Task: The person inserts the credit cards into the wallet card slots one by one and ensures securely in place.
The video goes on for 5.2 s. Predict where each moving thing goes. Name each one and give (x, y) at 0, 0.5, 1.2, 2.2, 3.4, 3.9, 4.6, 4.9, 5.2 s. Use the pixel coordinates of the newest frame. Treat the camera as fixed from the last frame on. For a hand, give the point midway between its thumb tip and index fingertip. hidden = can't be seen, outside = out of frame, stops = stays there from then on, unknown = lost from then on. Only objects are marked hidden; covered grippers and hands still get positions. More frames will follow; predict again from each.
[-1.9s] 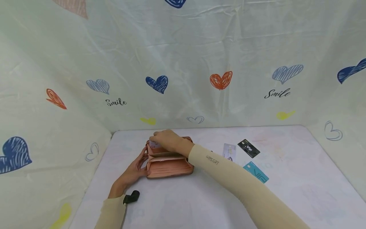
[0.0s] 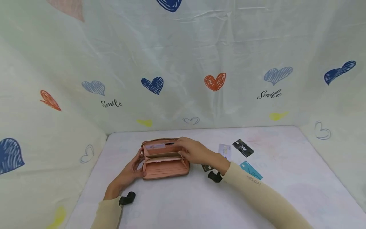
teal credit card: (251, 170) (251, 170) (250, 173) (247, 174) (231, 157) (206, 147) (179, 138) (176, 138) (174, 138)
right hand: (173, 150) (219, 152) (247, 167) (247, 173) (233, 153) (209, 143) (181, 135) (177, 135) (176, 135)

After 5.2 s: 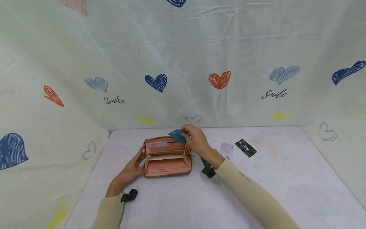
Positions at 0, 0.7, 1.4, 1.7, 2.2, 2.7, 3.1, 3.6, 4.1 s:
teal credit card: (178, 136) (175, 139) (174, 141) (173, 141) (173, 143) stops
right hand: (178, 133) (174, 137) (173, 140) (173, 141) (172, 144) stops

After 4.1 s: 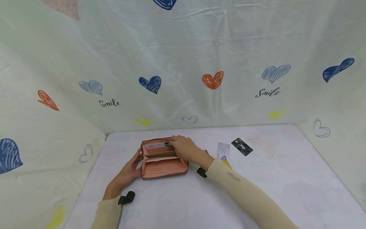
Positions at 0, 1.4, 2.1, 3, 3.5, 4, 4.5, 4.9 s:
teal credit card: (168, 144) (173, 144) (173, 144) (175, 140) (176, 139) (175, 140) (174, 140) (171, 140)
pale lavender card: (154, 146) (154, 146) (154, 146) (157, 146) (158, 147) (157, 149) (157, 149) (158, 152)
left hand: (141, 160) (141, 160) (141, 160) (146, 162) (148, 164) (145, 164) (143, 149) (146, 154)
right hand: (170, 147) (230, 152) (241, 151) (218, 160) (196, 160) (191, 158) (191, 158) (192, 152)

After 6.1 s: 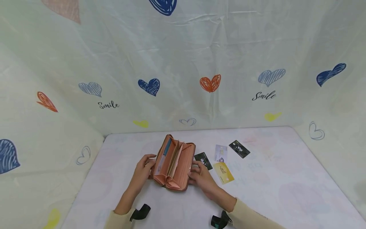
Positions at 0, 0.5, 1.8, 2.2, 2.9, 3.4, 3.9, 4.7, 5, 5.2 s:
pink zip-around wallet: (173, 163) (170, 162) (169, 161) (169, 161) (168, 158) (169, 158) (169, 157) (167, 159) stops
teal credit card: (167, 147) (159, 149) (153, 155) (153, 156) (150, 161) (155, 166) hidden hidden hidden hidden
left hand: (153, 159) (152, 158) (141, 151) (141, 150) (139, 157) (139, 161) (141, 154) (142, 163) stops
right hand: (187, 170) (184, 164) (189, 165) (188, 166) (190, 160) (191, 156) (191, 156) (187, 153) (185, 150) (184, 149)

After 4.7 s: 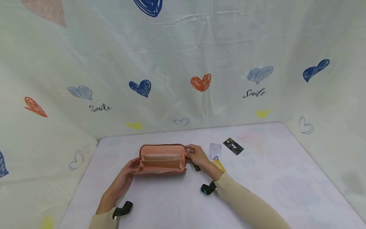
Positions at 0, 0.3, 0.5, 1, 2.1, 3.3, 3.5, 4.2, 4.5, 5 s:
right hand: (182, 153) (180, 149) (179, 149) (179, 148) (205, 146) (240, 145) (238, 145) (235, 148) stops

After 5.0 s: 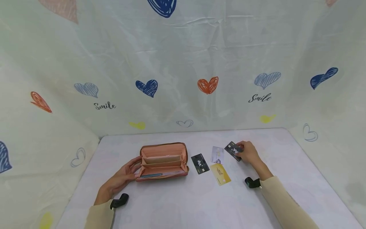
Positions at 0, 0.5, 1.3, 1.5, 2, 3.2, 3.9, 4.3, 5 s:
black VIP card: (234, 151) (224, 145) (195, 142) (188, 141) (170, 140) (154, 143) (152, 145) stops
right hand: (237, 151) (228, 143) (198, 140) (191, 139) (172, 138) (155, 140) (152, 142) stops

